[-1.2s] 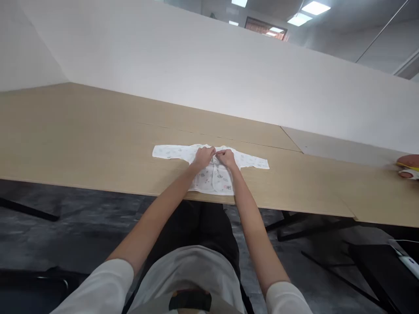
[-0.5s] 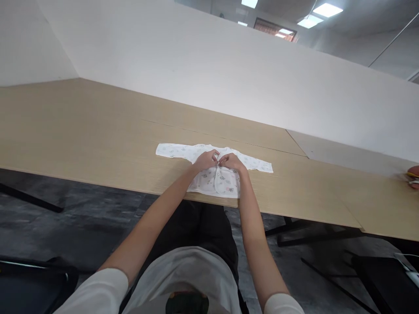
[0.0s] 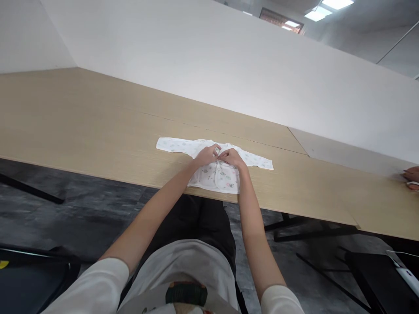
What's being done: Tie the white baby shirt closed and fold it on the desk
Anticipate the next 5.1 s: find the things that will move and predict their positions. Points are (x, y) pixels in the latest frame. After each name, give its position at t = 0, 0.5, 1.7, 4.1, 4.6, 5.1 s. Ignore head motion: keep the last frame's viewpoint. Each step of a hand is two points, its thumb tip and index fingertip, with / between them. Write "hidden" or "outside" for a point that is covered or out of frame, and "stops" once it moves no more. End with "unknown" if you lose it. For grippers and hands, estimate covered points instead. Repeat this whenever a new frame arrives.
left hand: (216, 157)/(221, 150) (219, 155)/(222, 150) (219, 170)/(223, 160) (218, 149)/(221, 148) stops
right hand: (219, 159)/(220, 160) (221, 158)/(224, 159) (218, 172)/(220, 169) unknown

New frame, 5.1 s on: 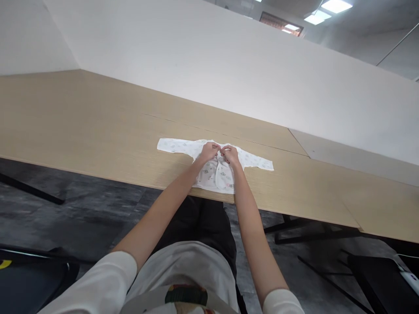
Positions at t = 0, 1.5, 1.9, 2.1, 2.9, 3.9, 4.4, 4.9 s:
left hand: (220, 148)/(221, 149) (219, 160)/(221, 155) (219, 160)/(222, 155) (219, 159)/(221, 154) (220, 156)/(220, 152) (218, 157)/(219, 152) (215, 161)/(216, 160) (216, 171)/(220, 169)
right hand: (221, 150)/(221, 151) (224, 160)/(225, 161) (225, 159)/(226, 160) (224, 160)/(226, 160) (223, 161)/(224, 160) (224, 159)/(228, 160) (220, 162)/(227, 163) (220, 171)/(226, 170)

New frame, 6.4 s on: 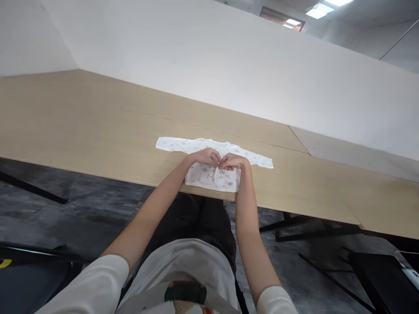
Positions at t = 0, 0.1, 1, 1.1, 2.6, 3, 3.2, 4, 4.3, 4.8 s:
white patterned baby shirt: (213, 168) (214, 169) (216, 164) (216, 165) (221, 169) (221, 168) (220, 168) (218, 165) (219, 168) (222, 164)
left hand: (218, 168)/(220, 164) (218, 168)/(220, 165) (190, 142)/(187, 138) (186, 143)/(185, 141) (156, 154)/(156, 154) (158, 162)/(156, 159) (158, 161)/(155, 156) (159, 160)/(152, 162) (177, 140)/(176, 141) (233, 177)/(235, 173)
right hand: (219, 170)/(221, 170) (219, 170)/(223, 170) (248, 150)/(248, 151) (251, 155)/(250, 154) (288, 186)/(286, 185) (283, 183)/(284, 180) (250, 169)/(251, 165) (216, 176)/(215, 175) (191, 208)/(189, 208) (162, 241)/(167, 245)

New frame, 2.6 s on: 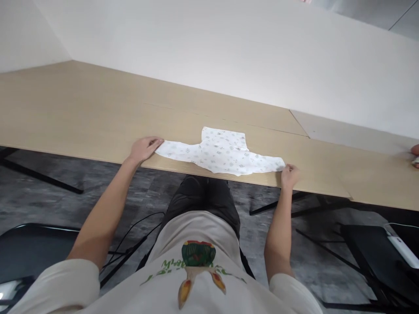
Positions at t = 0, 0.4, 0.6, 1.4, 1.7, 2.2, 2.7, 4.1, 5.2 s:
white patterned baby shirt: (223, 153) (222, 152) (222, 151) (220, 148) (221, 151) (223, 148) (224, 151) (219, 144) (219, 144)
left hand: (162, 140)/(162, 141) (165, 147)/(162, 146) (165, 147)/(161, 143) (166, 145)/(159, 148) (180, 126)/(179, 127) (234, 158)/(235, 156) (205, 159)/(211, 159) (199, 129)/(200, 127) (198, 131)/(201, 130)
right hand: (285, 166)/(284, 165) (280, 163)/(282, 160) (250, 151)/(250, 147) (218, 158)/(217, 158) (198, 185)/(196, 186) (175, 212)/(180, 216) (231, 189)/(227, 187) (241, 139)/(244, 135) (242, 138)/(240, 139)

